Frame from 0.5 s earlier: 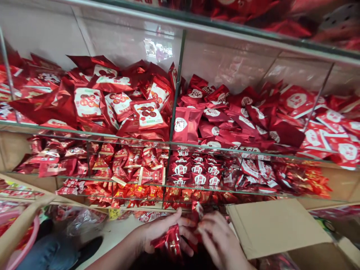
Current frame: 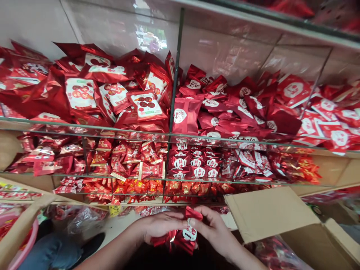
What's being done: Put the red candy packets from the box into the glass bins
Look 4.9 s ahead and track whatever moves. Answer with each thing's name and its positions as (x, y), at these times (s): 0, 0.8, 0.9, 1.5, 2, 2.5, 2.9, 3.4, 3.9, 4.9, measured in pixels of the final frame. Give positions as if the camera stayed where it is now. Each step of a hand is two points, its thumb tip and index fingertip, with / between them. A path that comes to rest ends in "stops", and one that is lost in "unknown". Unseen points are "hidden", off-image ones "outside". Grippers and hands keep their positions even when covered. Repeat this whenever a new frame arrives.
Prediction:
bunch of red candy packets: (168, 240) (160, 243) (160, 242) (166, 232) (181, 242) (179, 234) (189, 231) (187, 246) (185, 245) (190, 210)
red candy packet with white label: (190, 230) (214, 173) (212, 175) (216, 174) (216, 174) (216, 174) (216, 174) (216, 174) hidden hidden
red candy packet with white label: hidden hidden hidden hidden (192, 210) (194, 205) (200, 201) (198, 210) (215, 165) hidden
left hand: (189, 225)/(192, 224) (176, 225)/(183, 228) (174, 222)/(182, 226) (177, 200)/(181, 215) (189, 209)/(193, 213) (191, 202)/(192, 210) (193, 197)/(196, 201) (198, 213)/(201, 209) (186, 236)/(189, 213) (193, 213)/(187, 195)
right hand: (191, 222)/(189, 219) (220, 172)/(213, 172) (213, 172)/(207, 172) (165, 263)/(162, 216) (194, 202)/(198, 206) (203, 198)/(198, 193) (212, 193)/(210, 199) (205, 196)/(204, 182) (215, 168)/(211, 161) (195, 220)/(193, 201)

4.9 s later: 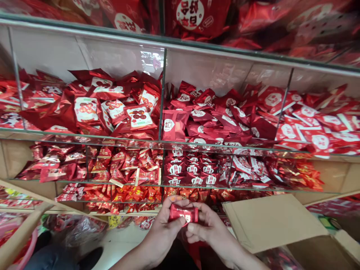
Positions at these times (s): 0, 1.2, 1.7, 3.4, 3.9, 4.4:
bunch of red candy packets: (183, 215) (206, 214) hidden hidden hidden hidden
left hand: (186, 218)/(181, 200) (206, 216)/(209, 204) (199, 175)/(199, 181) (208, 242)/(213, 242) (186, 256)/(192, 249) (238, 253)/(236, 235)
right hand: (188, 226)/(188, 208) (213, 214)/(211, 199) (220, 177)/(212, 176) unknown

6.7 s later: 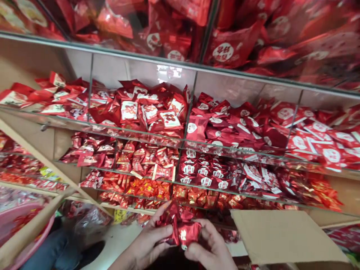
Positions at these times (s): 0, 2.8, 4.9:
handful of red candy packets: (175, 227) (164, 232) (154, 232)
left hand: (173, 229)/(169, 203) (158, 231)/(157, 205) (151, 240)/(156, 210)
right hand: (190, 243)/(189, 226) (212, 151)/(211, 150) unknown

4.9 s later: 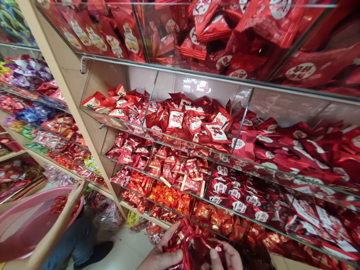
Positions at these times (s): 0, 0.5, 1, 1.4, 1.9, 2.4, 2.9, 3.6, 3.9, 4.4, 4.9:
handful of red candy packets: (183, 244) outside (193, 262) (199, 249) outside (204, 265) (195, 250) (200, 250) (199, 254) outside outside
red candy packet with white label: (207, 251) (197, 252) (203, 256) (215, 252) (214, 249) (258, 203) hidden hidden hidden hidden hidden
left hand: (182, 253)/(182, 219) (188, 247)/(193, 240) (197, 249)/(196, 249) (206, 262)/(201, 255) (216, 260)/(214, 266) (215, 267)/outside (201, 256)/(194, 261) (206, 259)/(203, 256) (208, 269)/(208, 254) (203, 264)/(203, 262) (199, 240)/(202, 242)

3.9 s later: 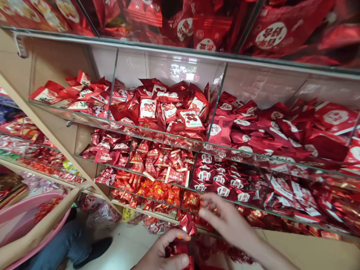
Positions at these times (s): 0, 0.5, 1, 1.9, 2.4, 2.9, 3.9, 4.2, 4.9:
handful of red candy packets: (181, 246) (180, 269) (175, 266) (181, 254) (177, 250) (183, 246) (176, 254) (178, 251) (179, 253)
left hand: (188, 260)/(190, 244) (183, 255)/(185, 253) (181, 232)/(186, 233) (184, 237)/(184, 245) (179, 234)/(179, 244) (180, 238)/(180, 225) (183, 227)/(181, 228) (182, 221)/(179, 225) (184, 216)/(187, 209)
right hand: (203, 207)/(201, 199) (201, 221)/(197, 224) (195, 265)/(185, 246) (225, 151)/(225, 149) (221, 154)/(219, 151) (226, 163)/(225, 163) (192, 239)/(192, 224) (197, 235)/(197, 227) (197, 234)/(196, 217)

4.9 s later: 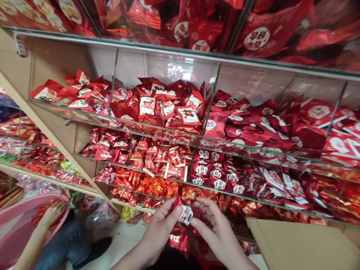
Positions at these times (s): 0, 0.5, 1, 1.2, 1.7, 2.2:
handful of red candy packets: (179, 239) (184, 246) (185, 241) (186, 238) (188, 202) (194, 204)
red candy packet with white label: (186, 214) (233, 162) hidden hidden hidden hidden
left hand: (183, 206)/(186, 200) (189, 217)/(189, 213) (187, 224)/(188, 225) (187, 224)/(187, 225) (195, 205)/(187, 191) (185, 193)/(187, 187)
right hand: (196, 222)/(194, 207) (229, 160)/(228, 159) (221, 154)/(219, 151) (218, 155)/(218, 150) (199, 204)/(196, 201) (204, 205)/(201, 207)

